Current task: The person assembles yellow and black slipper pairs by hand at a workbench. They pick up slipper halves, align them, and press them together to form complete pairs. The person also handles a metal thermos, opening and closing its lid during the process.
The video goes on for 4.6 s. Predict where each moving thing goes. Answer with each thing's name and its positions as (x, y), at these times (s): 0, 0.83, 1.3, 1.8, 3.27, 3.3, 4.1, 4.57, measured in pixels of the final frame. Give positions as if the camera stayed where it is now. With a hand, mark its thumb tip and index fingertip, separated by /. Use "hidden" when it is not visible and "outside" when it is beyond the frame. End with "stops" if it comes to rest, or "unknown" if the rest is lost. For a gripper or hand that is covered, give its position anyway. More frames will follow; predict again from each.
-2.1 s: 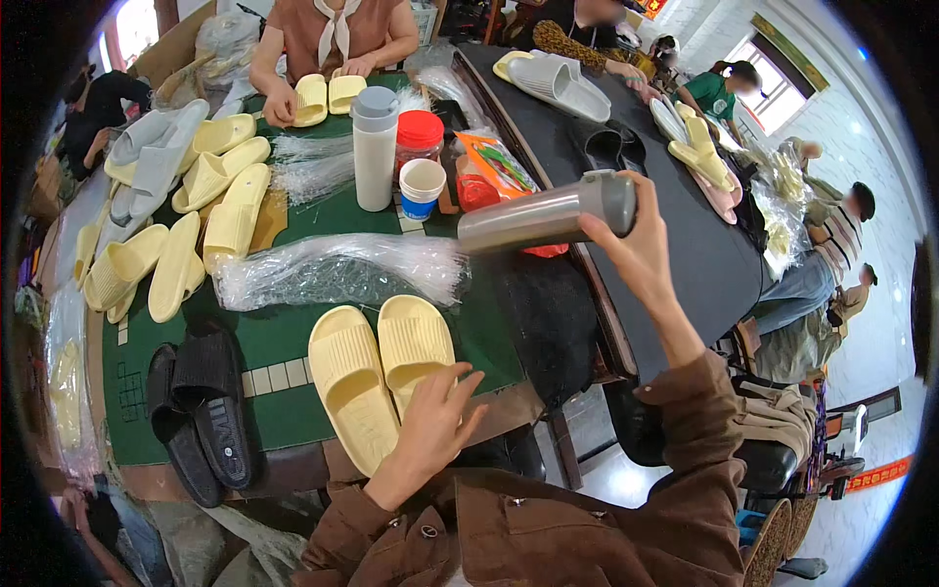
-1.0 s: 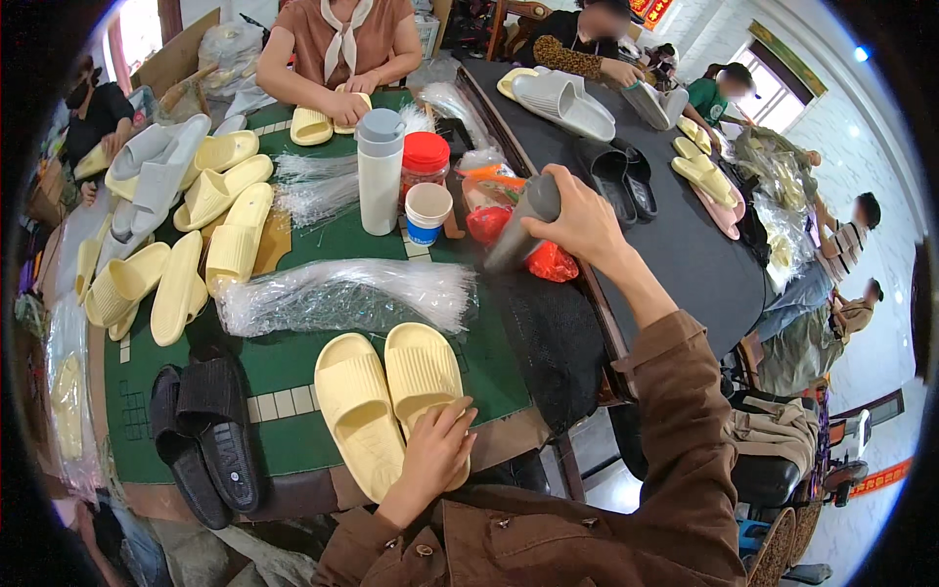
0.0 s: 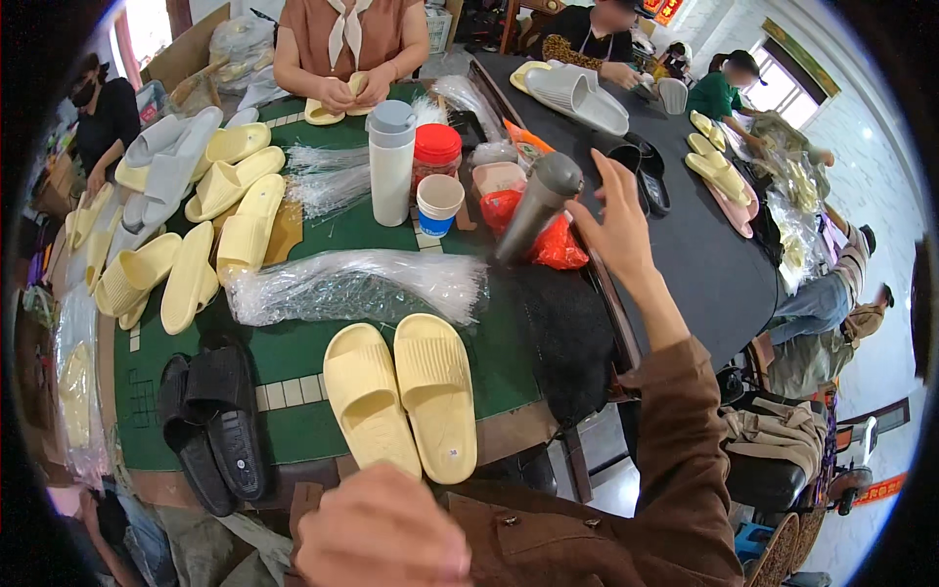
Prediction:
left hand: (470, 579)/(481, 574) outside outside unknown
right hand: (569, 205)/(598, 151) outside (698, 586)/(724, 583) outside outside outside (476, 407)/(472, 389) (444, 451)/(434, 438)

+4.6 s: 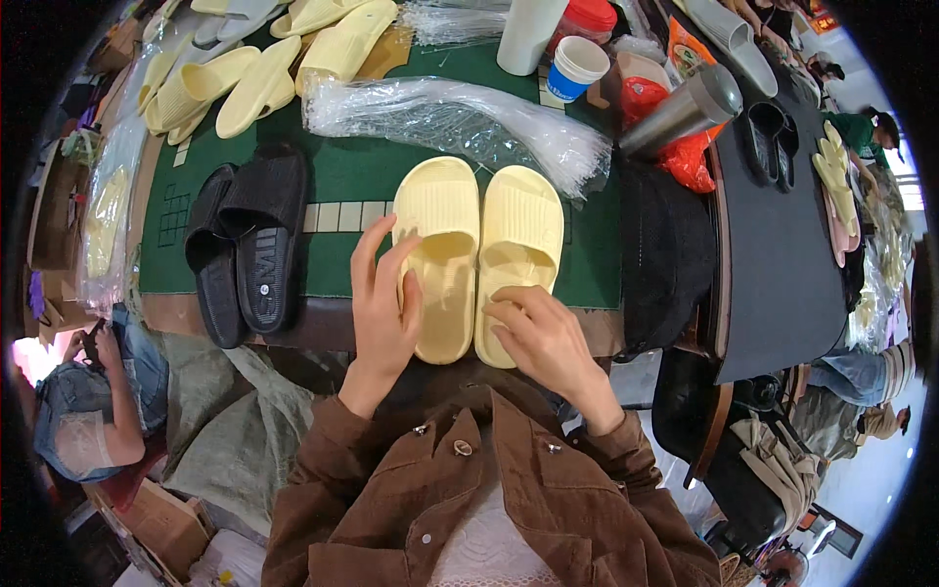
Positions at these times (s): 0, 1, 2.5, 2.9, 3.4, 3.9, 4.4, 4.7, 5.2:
yellow slipper, left foot: (439, 258) (436, 253) (435, 270) (437, 269) (435, 268) (427, 276) stops
yellow slipper, right foot: (518, 261) (519, 258) (517, 274) stops
left hand: (408, 273)/(413, 238) (488, 309)/(448, 248) (499, 308)/(470, 271) (497, 294)/(474, 267) (491, 292)/(471, 288) (476, 304)/(456, 275) (485, 314)/(457, 265) (486, 314)/(457, 281) (480, 299)/(459, 284)
right hand: (502, 328)/(497, 309) (512, 305)/(506, 272) (524, 317)/(502, 277) (524, 317)/(501, 277) (522, 351)/(511, 329) (524, 332)/(512, 314) (498, 310)/(495, 271) (488, 306)/(492, 269) (477, 305)/(483, 273)

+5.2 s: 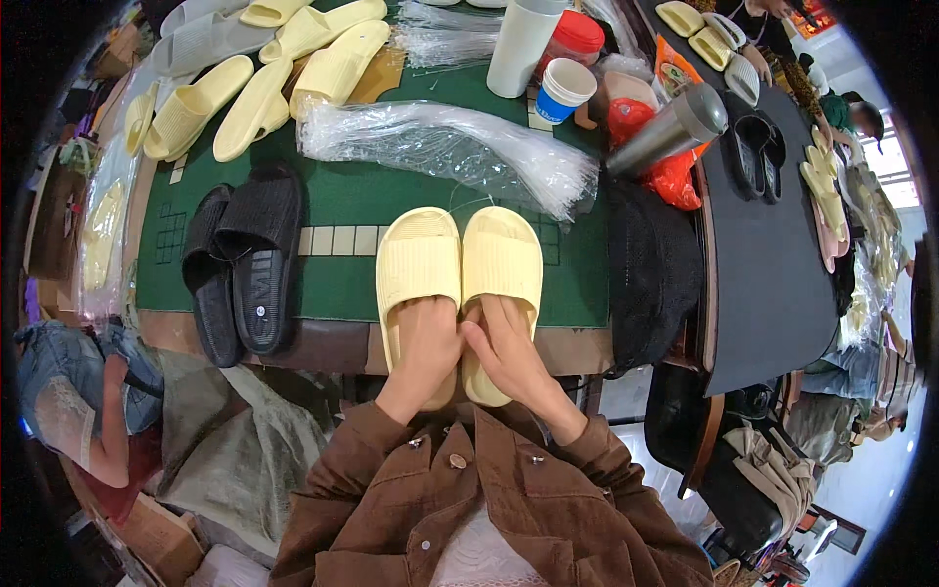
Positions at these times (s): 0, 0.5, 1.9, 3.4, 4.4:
left hand: (470, 320)/(449, 306) (470, 322)/(445, 304) (478, 289)/(451, 274) (448, 206)/(449, 175) (458, 207)/(455, 201)
right hand: (466, 327)/(472, 295) (469, 324)/(476, 286) (470, 205)/(468, 183) (461, 212)/(450, 206) (468, 201)/(464, 193)

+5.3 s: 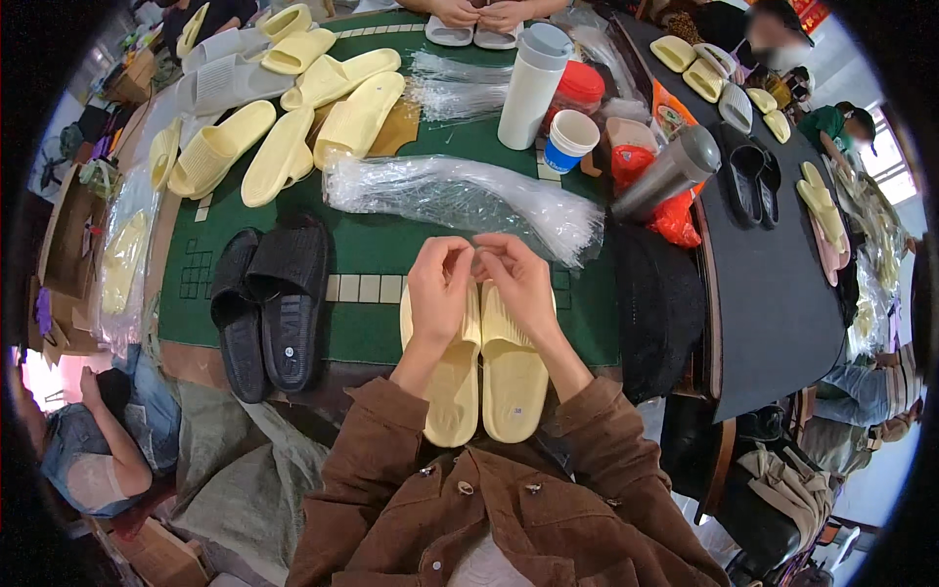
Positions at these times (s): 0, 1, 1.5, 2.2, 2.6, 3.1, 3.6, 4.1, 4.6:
thin clear plastic tie: (474, 248) (475, 249) (477, 251) (479, 252) (477, 250) (490, 247) (495, 234) (524, 241) (565, 264)
left hand: (467, 253)/(466, 250) (469, 258)/(468, 252) (471, 257)/(469, 254) (474, 260)/(471, 250) (470, 259)/(467, 245) (468, 256)/(473, 251) (444, 250)/(449, 238) (432, 248)/(440, 238) (443, 246)/(446, 239)
right hand: (483, 252)/(476, 241) (484, 255)/(478, 248) (484, 254)/(480, 245) (484, 256)/(485, 248) (487, 254)/(489, 247) (537, 231)/(536, 233) (567, 229)/(569, 213) (654, 257)/(651, 249) (718, 307)/(719, 295)

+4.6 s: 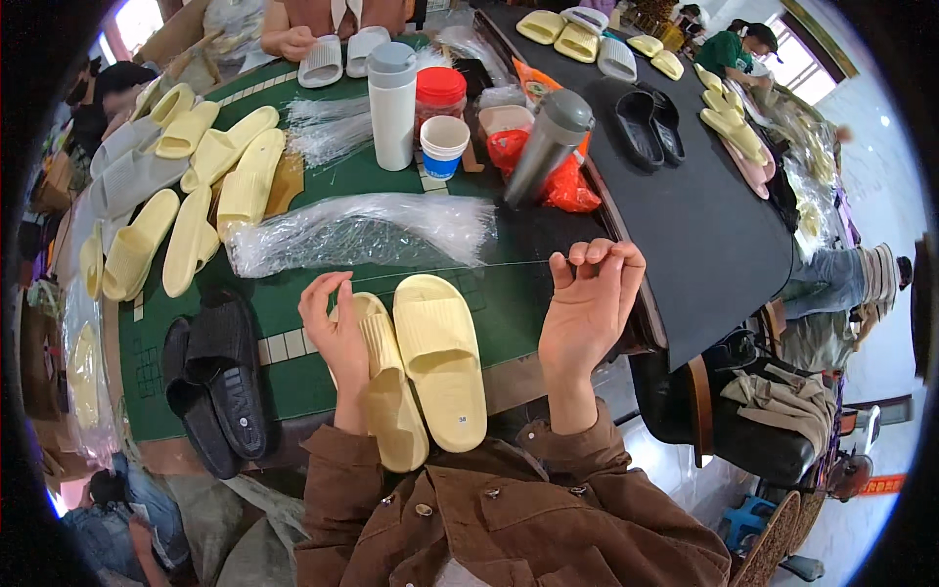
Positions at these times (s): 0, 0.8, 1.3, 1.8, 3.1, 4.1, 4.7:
yellow slipper, left foot: (383, 384) (383, 384) (383, 384) (383, 384) (341, 379) (241, 394) (189, 396)
yellow slipper, right foot: (442, 361) (442, 361) (442, 361) (442, 361) (409, 367) (298, 377) (232, 381)
thin clear plastic tie: (452, 269) (600, 221) (568, 277) (478, 309) hidden hidden hidden
left hand: (345, 285)/(347, 277) (357, 284)/(360, 276) (346, 286)/(350, 275) (360, 369)/(366, 359) (393, 378)/(365, 367) (279, 383)/(261, 383) (214, 382)/(200, 381)
right hand: (619, 262)/(616, 249) (754, 348)/(752, 331) (668, 354)/(663, 336) (508, 360)/(495, 352) (468, 373)/(451, 343) (477, 352)/(467, 353) (473, 363)/(466, 360)

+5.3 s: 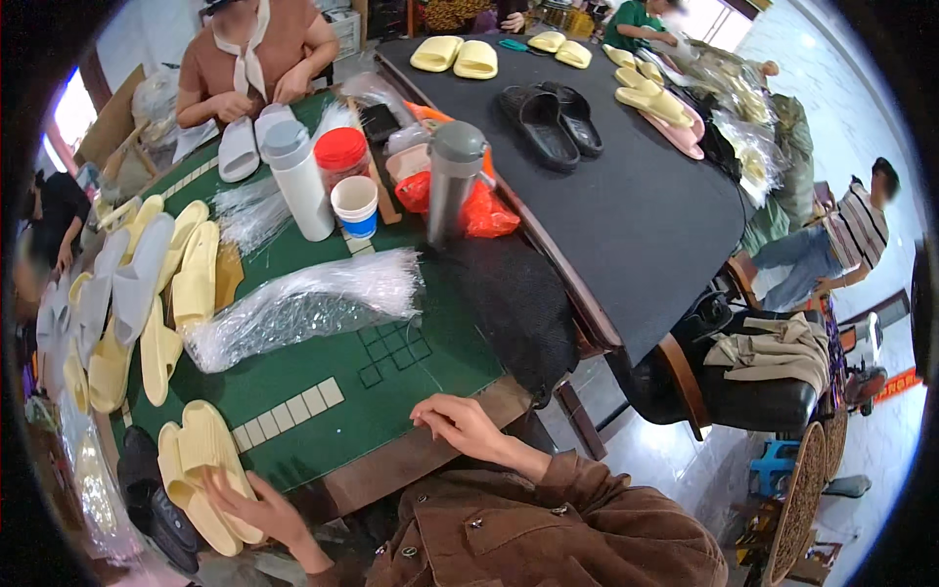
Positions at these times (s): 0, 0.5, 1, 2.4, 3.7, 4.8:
pair of black slippers: (550, 123) (550, 123) (554, 118) (577, 209) (398, 392) (382, 430)
left hand: (243, 474)/(215, 466) (375, 443)/(365, 420) (374, 441)/(362, 419) (375, 441)/(366, 417) (321, 468)/(302, 443) (310, 467)/(283, 426)
right hand: (424, 415)/(416, 413) (606, 206)/(601, 203) (529, 158)/(554, 140) (596, 208)/(593, 172) (389, 391)/(403, 372) (413, 401)/(421, 371)

